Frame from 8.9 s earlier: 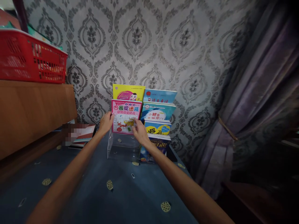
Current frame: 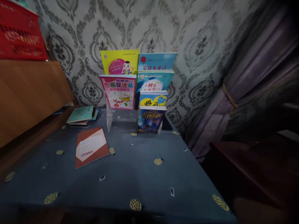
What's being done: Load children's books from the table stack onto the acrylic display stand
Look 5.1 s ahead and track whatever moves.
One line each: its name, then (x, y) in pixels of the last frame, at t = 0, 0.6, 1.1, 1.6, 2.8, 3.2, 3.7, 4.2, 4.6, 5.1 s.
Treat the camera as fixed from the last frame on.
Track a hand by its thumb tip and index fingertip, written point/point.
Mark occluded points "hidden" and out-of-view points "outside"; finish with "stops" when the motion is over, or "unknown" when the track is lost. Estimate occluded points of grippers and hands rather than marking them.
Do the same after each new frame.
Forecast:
orange-brown bordered picture book: (92, 146) (92, 146) (93, 146) (99, 156) (132, 173) (131, 186) (131, 190) (134, 141) (135, 140) (131, 160)

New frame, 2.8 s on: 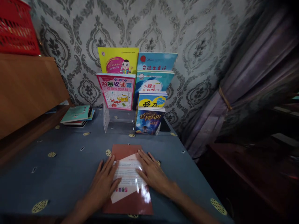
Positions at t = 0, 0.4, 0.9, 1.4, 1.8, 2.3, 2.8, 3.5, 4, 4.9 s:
orange-brown bordered picture book: (128, 176) (127, 191) (127, 195) (132, 143) (132, 142) (127, 162) (127, 161) (125, 162) (125, 162) (120, 163)
left hand: (118, 177)/(119, 161) (114, 216)/(118, 177) (98, 214)/(115, 194) (113, 140)/(120, 140) (115, 137)/(122, 138) (115, 141)/(113, 137) (116, 139)/(116, 135) (113, 141)/(115, 141) (113, 141)/(116, 139) (115, 141)/(116, 138)
right hand: (137, 170)/(134, 155) outside/(142, 188) (147, 220)/(137, 196) (142, 146)/(138, 144) (142, 141)/(138, 139) (134, 151)/(134, 145) (136, 154)/(136, 148) (120, 148)/(114, 139) (117, 146)/(116, 137) (135, 146)/(131, 141)

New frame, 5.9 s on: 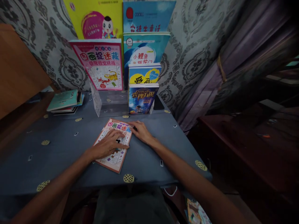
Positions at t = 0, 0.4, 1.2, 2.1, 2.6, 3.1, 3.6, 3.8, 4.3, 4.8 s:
left hand: (115, 145)/(129, 149) (107, 156)/(118, 161) (97, 143)/(104, 140) (130, 130)/(134, 128) (132, 130)/(131, 128) stops
right hand: (130, 128)/(126, 124) (130, 129)/(126, 125) (114, 169)/(105, 168) (140, 124)/(135, 119) (139, 122)/(135, 118) (140, 123)/(136, 117) (140, 122)/(136, 118) (140, 122)/(137, 118) (139, 122)/(136, 118) (137, 126)/(133, 123)

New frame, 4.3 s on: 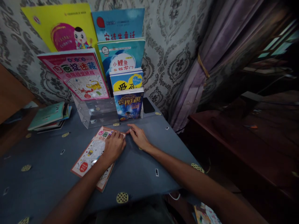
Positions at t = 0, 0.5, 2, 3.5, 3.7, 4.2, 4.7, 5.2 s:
orange-brown bordered picture book: (98, 156) (98, 156) (94, 151) stops
left hand: (124, 138)/(122, 139) (123, 138)/(122, 139) (103, 175)/(107, 165) (102, 175)/(106, 165) (102, 175)/(106, 165) (103, 176)/(106, 165) (103, 176)/(106, 164) (101, 177)/(108, 169)
right hand: (129, 130)/(125, 125) (127, 135)/(123, 131) (112, 167)/(106, 160) (108, 174)/(107, 174) (108, 174)/(107, 174) (109, 173)/(107, 175) (110, 179)/(109, 179) (112, 179)/(109, 177)

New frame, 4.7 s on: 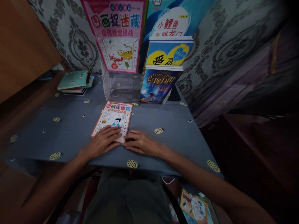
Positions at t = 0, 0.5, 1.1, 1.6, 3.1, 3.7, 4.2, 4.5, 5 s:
left hand: (119, 143)/(123, 135) (117, 144)/(124, 139) (111, 145)/(125, 145) (111, 149)/(123, 145) (113, 150)/(123, 145) (116, 118)/(118, 113) (111, 109)/(112, 105) (109, 105)/(111, 103) (109, 105)/(108, 103)
right hand: (126, 147)/(124, 147) (127, 148)/(124, 146) (128, 150)/(127, 149) (127, 148)/(122, 145) (126, 112)/(128, 105) (125, 116)/(128, 106) (125, 117)/(128, 106) (125, 118)/(129, 106) (124, 119)/(129, 107)

